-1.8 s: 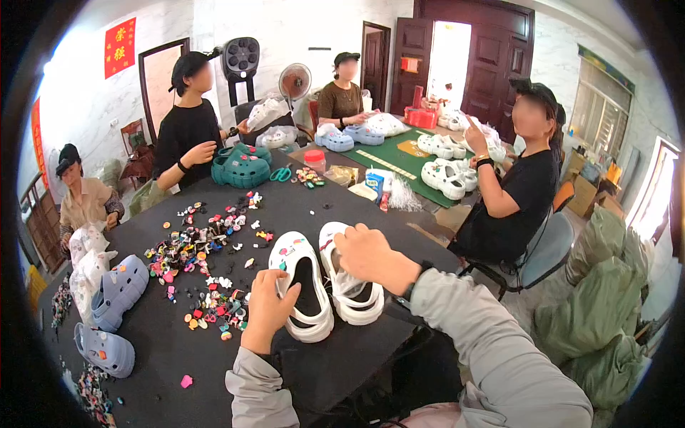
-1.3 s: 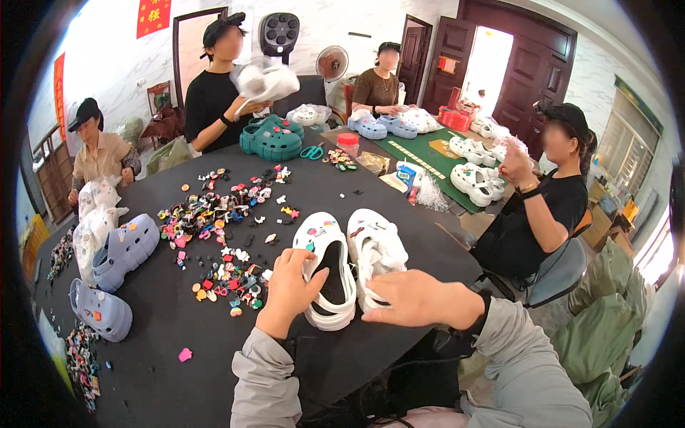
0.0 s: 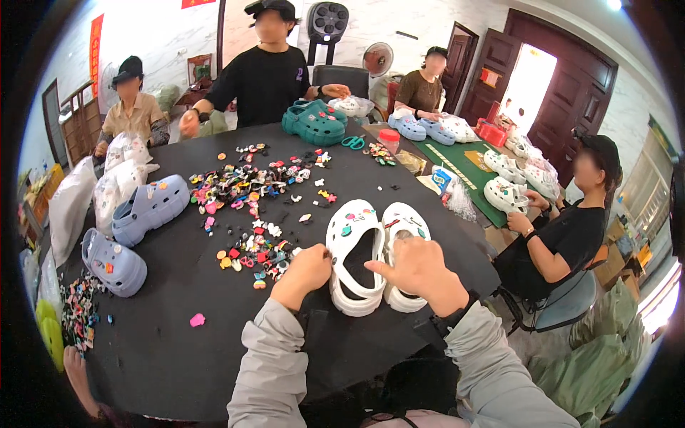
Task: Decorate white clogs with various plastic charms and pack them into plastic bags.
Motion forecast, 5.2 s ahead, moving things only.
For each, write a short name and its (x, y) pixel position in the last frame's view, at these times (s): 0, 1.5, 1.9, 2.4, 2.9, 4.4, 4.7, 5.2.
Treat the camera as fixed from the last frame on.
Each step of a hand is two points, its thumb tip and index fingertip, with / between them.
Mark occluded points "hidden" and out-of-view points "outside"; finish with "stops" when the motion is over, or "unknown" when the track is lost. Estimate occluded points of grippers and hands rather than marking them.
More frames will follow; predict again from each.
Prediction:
white clog with ice-cream charms: (355, 257) (391, 312) (389, 310) (387, 310) (387, 314) (381, 340) (379, 332) (380, 329)
white clog with red bow charm: (406, 255) (394, 253) (388, 252) (388, 253) (375, 258) (378, 276) (379, 271) (378, 271)
left hand: (328, 254)/(325, 253) (371, 263)/(342, 235) (363, 269)/(342, 233) (353, 264)/(343, 237) (228, 214)/(219, 200) (337, 252)/(342, 246) (348, 270)/(355, 264) (348, 274)/(353, 270)
right hand: (369, 267)/(402, 256) (419, 280)/(415, 261) (420, 283)/(417, 263) (421, 287)/(420, 269) (413, 285)/(415, 266) (416, 314)/(415, 297) (408, 306)/(409, 289) (406, 303)/(410, 285)

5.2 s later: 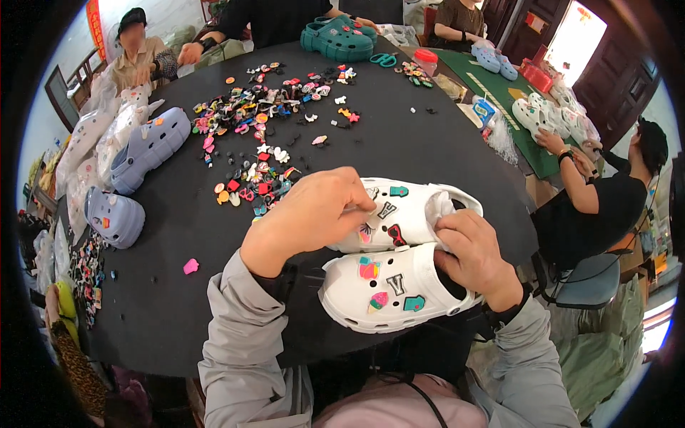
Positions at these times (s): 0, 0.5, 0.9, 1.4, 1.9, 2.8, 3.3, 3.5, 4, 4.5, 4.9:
small pale plastic charm: (371, 195) (370, 195) (369, 195) (368, 205) hidden hidden hidden hidden (364, 194) (366, 203) (363, 209)
left hand: (363, 216)/(371, 210) (365, 210)/(369, 204) (365, 209)/(368, 191) (361, 215)/(367, 198) (364, 227)/(383, 198) (360, 221)/(376, 195) (370, 217)/(369, 213) (368, 225)/(370, 212) (352, 207)/(363, 183) (356, 205)/(371, 198) (355, 211)/(365, 205)

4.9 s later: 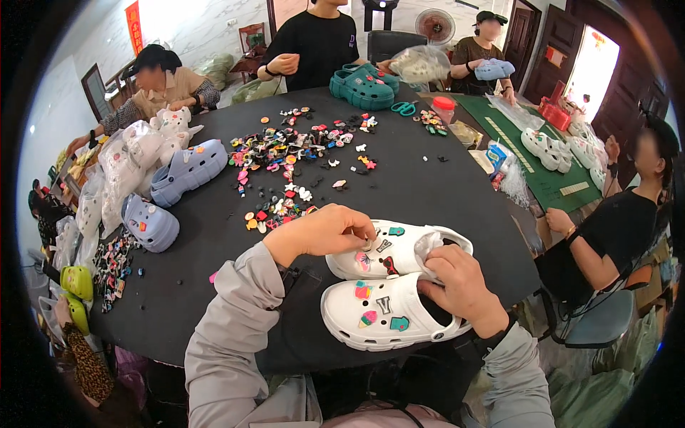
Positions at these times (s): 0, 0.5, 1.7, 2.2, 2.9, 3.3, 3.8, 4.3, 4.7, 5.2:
left hand: (362, 245)/(371, 241) (360, 250)/(369, 241) (312, 199)/(312, 196) (252, 170)/(249, 167) (352, 241)/(365, 235) (363, 243)/(377, 224) (365, 246)/(380, 228) (348, 256)/(373, 223) (349, 269)/(373, 231) (360, 258)/(374, 232)

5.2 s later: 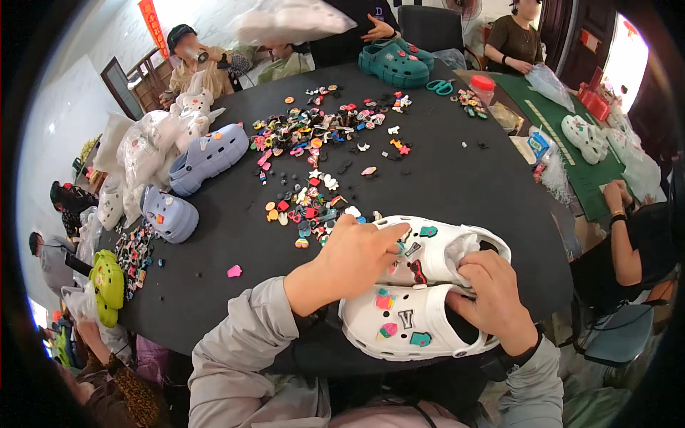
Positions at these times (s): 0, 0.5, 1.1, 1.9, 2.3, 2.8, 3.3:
white clog with ice-cream charms: (412, 321) (416, 317) (414, 318) (413, 318) (414, 318) (413, 319) (472, 271)
white clog with red bow charm: (433, 250) (429, 251) (428, 250) (429, 251) (429, 252) (425, 251) (500, 208)
small white and black charm: (400, 241) (399, 240) (402, 230) (396, 234) (400, 238) (372, 218) (360, 234)
left hand: (387, 260)/(404, 232) (395, 250)/(409, 240) (395, 236)/(398, 230) (384, 241)/(399, 226) (391, 252)/(407, 235) (371, 232)/(383, 211) (362, 242)/(365, 230)
right hand: (447, 300)/(460, 275) (449, 294)/(462, 275) (447, 294)/(461, 273) (446, 296)/(460, 273) (446, 295)/(460, 272) (447, 294)/(461, 275) (512, 255)/(523, 245)

